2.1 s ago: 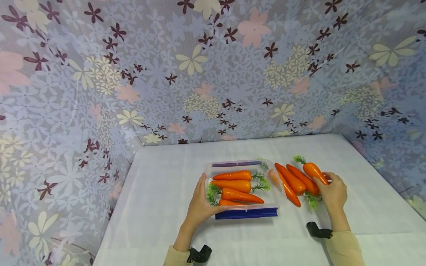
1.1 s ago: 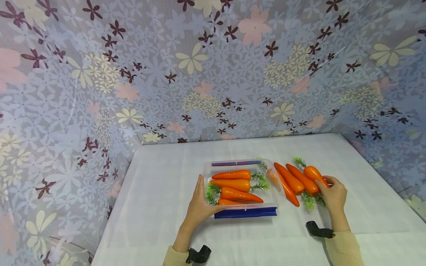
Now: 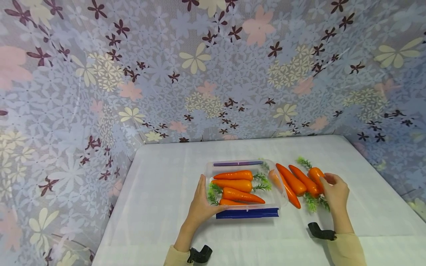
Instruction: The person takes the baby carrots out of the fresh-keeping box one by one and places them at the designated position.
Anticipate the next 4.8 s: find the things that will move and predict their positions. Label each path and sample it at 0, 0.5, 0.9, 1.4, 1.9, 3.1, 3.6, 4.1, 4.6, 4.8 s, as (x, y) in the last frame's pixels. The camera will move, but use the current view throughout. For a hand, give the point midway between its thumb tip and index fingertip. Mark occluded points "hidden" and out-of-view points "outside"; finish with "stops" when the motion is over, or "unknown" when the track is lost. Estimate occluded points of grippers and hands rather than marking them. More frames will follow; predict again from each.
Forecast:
orange toy carrot: (242, 196) (242, 196) (242, 196) (242, 196) (242, 196) (242, 196) (241, 197) (242, 196) (240, 189) (241, 185)
right hand: (326, 174) (312, 168) (292, 163) (267, 167) (257, 177) (254, 195) (253, 200) (252, 198) (250, 186) (252, 183)

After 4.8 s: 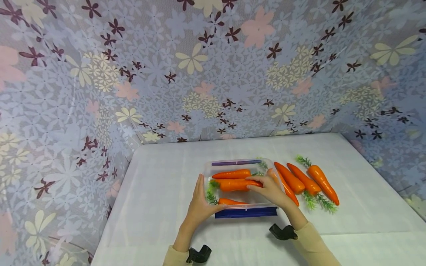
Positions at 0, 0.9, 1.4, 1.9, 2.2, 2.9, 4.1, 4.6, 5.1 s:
orange toy carrot: (239, 185) (247, 171) (259, 165) (282, 164) (295, 160) (302, 168) (299, 173) stops
right hand: (250, 182) (259, 171) (273, 167) (295, 168) (307, 166) (314, 172) (310, 178) (310, 178) (310, 174)

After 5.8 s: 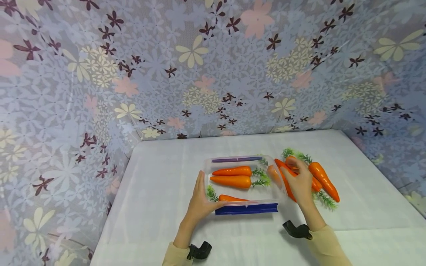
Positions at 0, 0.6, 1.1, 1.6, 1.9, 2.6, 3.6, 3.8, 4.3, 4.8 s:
light orange toy carrot: (233, 181) (233, 181) (233, 181) (233, 181) (232, 181) (234, 182) (234, 178) (234, 173) (237, 167) (258, 158)
right hand: (287, 162) (261, 162) (252, 168) (248, 174) (249, 176) (249, 182) (249, 176) (249, 172) (252, 168) (274, 164)

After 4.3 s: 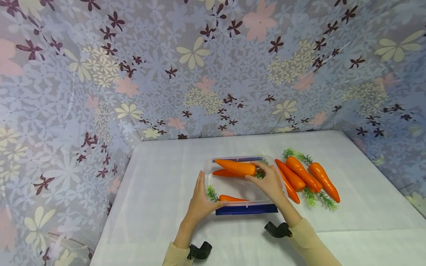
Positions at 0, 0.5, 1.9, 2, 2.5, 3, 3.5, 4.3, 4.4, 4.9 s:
light orange toy carrot: (237, 168) (259, 159) (292, 170) (292, 171) stops
right hand: (252, 169) (274, 165) (303, 175) (303, 176) (302, 178) (298, 179) (304, 175) (285, 168) (281, 167) (257, 169)

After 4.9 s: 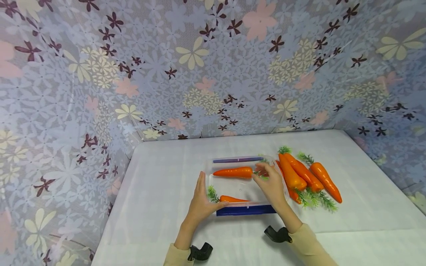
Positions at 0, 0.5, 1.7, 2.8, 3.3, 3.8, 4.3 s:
orange toy carrot: (234, 199) (234, 199) (234, 199) (235, 199) (239, 191) (243, 172) (276, 159)
right hand: (258, 169) (246, 179) (243, 197) (242, 196) (243, 189) (248, 172) (280, 159)

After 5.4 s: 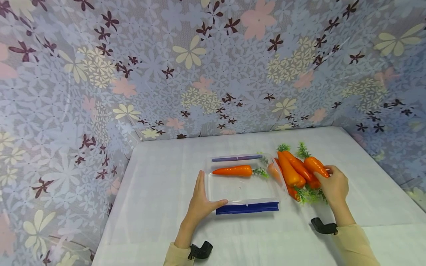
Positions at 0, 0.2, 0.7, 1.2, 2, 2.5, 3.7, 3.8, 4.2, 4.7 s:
orange toy carrot: (319, 168) (319, 170) (330, 168) (349, 171) (326, 168) (327, 172) stops
right hand: (324, 169) (325, 170) (327, 170) (341, 175) (332, 170) (291, 156) (248, 169) (249, 169) (250, 172) (251, 175)

